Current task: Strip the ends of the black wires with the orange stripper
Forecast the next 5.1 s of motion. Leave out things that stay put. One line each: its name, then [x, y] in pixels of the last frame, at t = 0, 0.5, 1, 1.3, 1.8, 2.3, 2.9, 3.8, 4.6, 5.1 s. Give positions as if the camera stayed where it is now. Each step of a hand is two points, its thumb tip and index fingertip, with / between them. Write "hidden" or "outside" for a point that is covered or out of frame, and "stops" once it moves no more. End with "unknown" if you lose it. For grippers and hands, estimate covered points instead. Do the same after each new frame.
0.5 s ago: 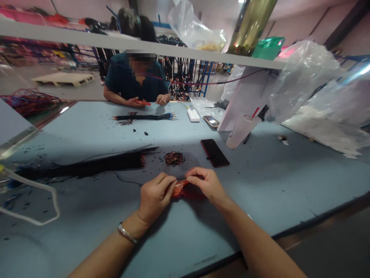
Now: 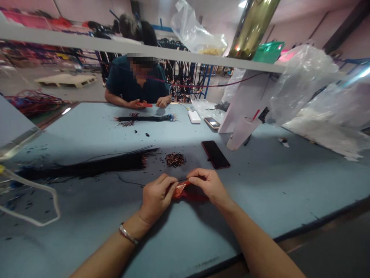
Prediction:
single thin black wire: [146, 185] [147, 184] [146, 185] [144, 189] [145, 189] [145, 187] [151, 182] [160, 177] [145, 186] [144, 187]
left hand: [175, 182]/[177, 184] [173, 181]/[175, 183] [175, 182]/[176, 184] [179, 187]/[181, 186] [178, 186]/[181, 189] [177, 184]/[178, 187] [173, 180]/[173, 182] [168, 177]/[168, 178] [175, 183]/[179, 178] [177, 185]/[180, 186]
right hand: [189, 179]/[188, 179] [189, 177]/[187, 175] [188, 179]/[187, 181] [184, 183]/[184, 188] [184, 185]/[183, 188] [185, 182]/[185, 185] [192, 175]/[191, 177] [200, 168]/[199, 170] [185, 182]/[183, 186] [183, 183]/[182, 187]

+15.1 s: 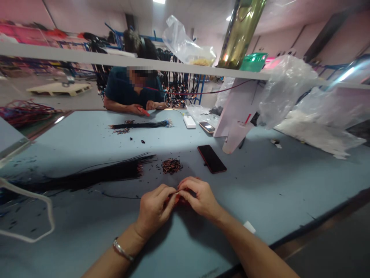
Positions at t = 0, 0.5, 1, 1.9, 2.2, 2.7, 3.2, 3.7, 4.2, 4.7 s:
single thin black wire: [139, 198] [140, 198] [141, 199] [140, 200] [142, 200] [142, 200] [137, 199] [135, 199] [134, 200] [122, 202]
left hand: [175, 195]/[176, 195] [175, 194]/[177, 196] [174, 193]/[177, 195] [176, 194]/[177, 198] [178, 195]/[178, 197] [176, 195]/[178, 197] [169, 190]/[171, 192] [167, 188]/[169, 190] [165, 186]/[167, 188] [152, 178]/[151, 178]
right hand: [180, 190]/[179, 195] [183, 191]/[181, 194] [184, 189]/[182, 193] [181, 189]/[180, 195] [181, 189]/[182, 194] [181, 189]/[181, 193] [187, 183]/[186, 185] [183, 214]/[176, 193] [185, 213]/[176, 192] [190, 203]/[184, 188]

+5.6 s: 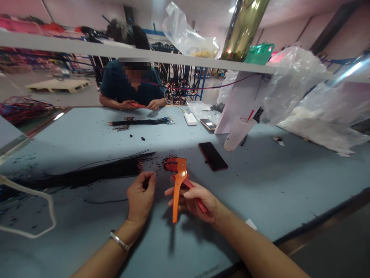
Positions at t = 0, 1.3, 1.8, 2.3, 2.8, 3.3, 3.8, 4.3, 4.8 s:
single thin black wire: [124, 200] [129, 197] [132, 196] [131, 197] [132, 197] [131, 196] [131, 195] [129, 193] [128, 190]
orange wire stripper: [181, 179] [184, 182] [186, 183] [186, 184] [188, 185] [186, 185] [186, 184] [185, 186] [183, 186]
left hand: [155, 175]/[155, 177] [161, 180]/[163, 182] [163, 181]/[164, 185] [164, 182]/[166, 186] [165, 183]/[167, 187] [163, 182]/[166, 184] stops
right hand: [186, 199]/[174, 182] [193, 205]/[183, 196] [195, 204]/[185, 195] [196, 207]/[186, 198] [195, 206]/[188, 201] [190, 206]/[189, 202] [190, 205]/[188, 202] [193, 213]/[185, 205] [191, 213]/[182, 203]

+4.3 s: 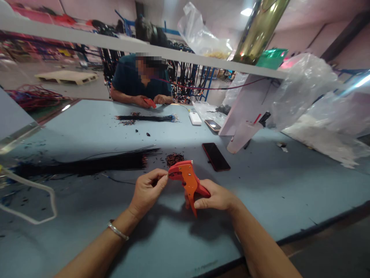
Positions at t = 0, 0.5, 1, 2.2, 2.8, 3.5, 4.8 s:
left hand: [167, 176]/[169, 180] [166, 176]/[168, 181] [165, 174]/[166, 179] [163, 172]/[164, 178] [164, 172]/[165, 177] [164, 172]/[166, 175] [161, 172]/[163, 175]
right hand: [196, 208]/[188, 200] [194, 207]/[185, 198] [190, 206]/[186, 201] [183, 201]/[185, 201] [180, 199]/[184, 200] [180, 197]/[184, 198] [186, 201]/[179, 197]

